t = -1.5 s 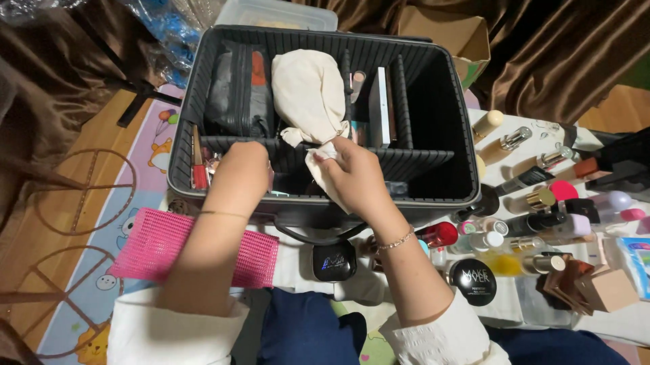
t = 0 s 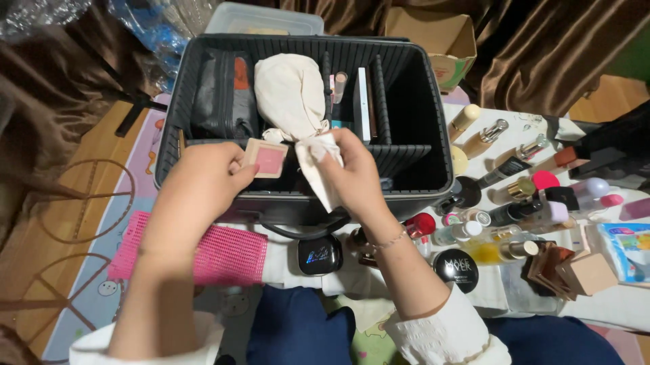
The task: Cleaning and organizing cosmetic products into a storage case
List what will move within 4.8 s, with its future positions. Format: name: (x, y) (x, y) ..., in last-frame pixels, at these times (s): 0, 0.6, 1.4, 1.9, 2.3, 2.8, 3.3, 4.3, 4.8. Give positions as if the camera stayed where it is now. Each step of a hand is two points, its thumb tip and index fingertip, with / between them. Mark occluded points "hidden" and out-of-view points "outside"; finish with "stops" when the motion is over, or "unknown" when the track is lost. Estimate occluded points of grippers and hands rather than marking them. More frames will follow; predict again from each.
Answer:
beige square blush compact: (266, 159) (427, 253) (481, 238) (454, 253) (461, 237) (455, 237) (453, 241) (448, 249) (450, 248)
white wet wipe: (318, 167) (429, 283) (469, 257) (469, 245) (467, 260) (465, 259) (466, 254) (463, 270) (460, 271)
left hand: (249, 172)/(239, 176) (403, 251)/(404, 221) (447, 222)/(474, 203) (446, 224)/(465, 206) (443, 221)/(460, 203) (434, 223)/(452, 202) (436, 225)/(453, 207) (432, 226)/(448, 218) (433, 229)/(449, 212)
right hand: (315, 155)/(314, 140) (439, 281)/(431, 274) (462, 248)/(500, 219) (460, 234)/(482, 220) (451, 263)/(469, 215) (451, 262)/(462, 218) (452, 249)/(466, 231) (450, 281)/(452, 228) (446, 281)/(451, 227)

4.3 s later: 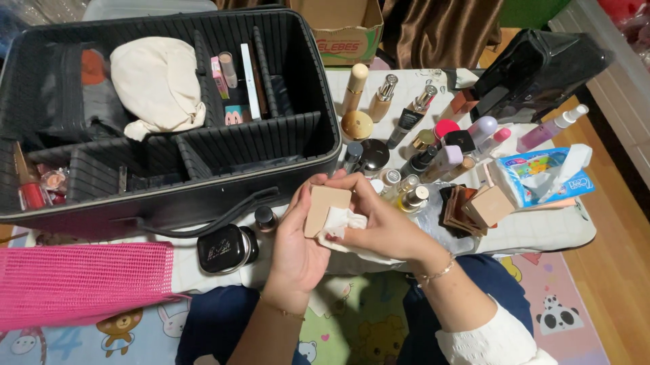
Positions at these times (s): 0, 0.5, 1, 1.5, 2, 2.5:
beige square blush compact: (327, 210) (329, 208) (326, 211) (330, 214) (300, 195) (310, 194)
white wet wipe: (343, 227) (341, 229) (345, 204) (349, 200) (348, 210) (335, 218)
left hand: (305, 189)/(323, 179) (306, 192)/(325, 173) (303, 193)/(324, 171) (317, 194)/(328, 173) (270, 184)/(283, 156) (296, 185)/(304, 162)
right hand: (331, 241)/(328, 187) (327, 242)/(328, 187) (342, 182)/(338, 187) (347, 176)/(339, 179) (340, 193)/(345, 180) (318, 215)/(320, 195)

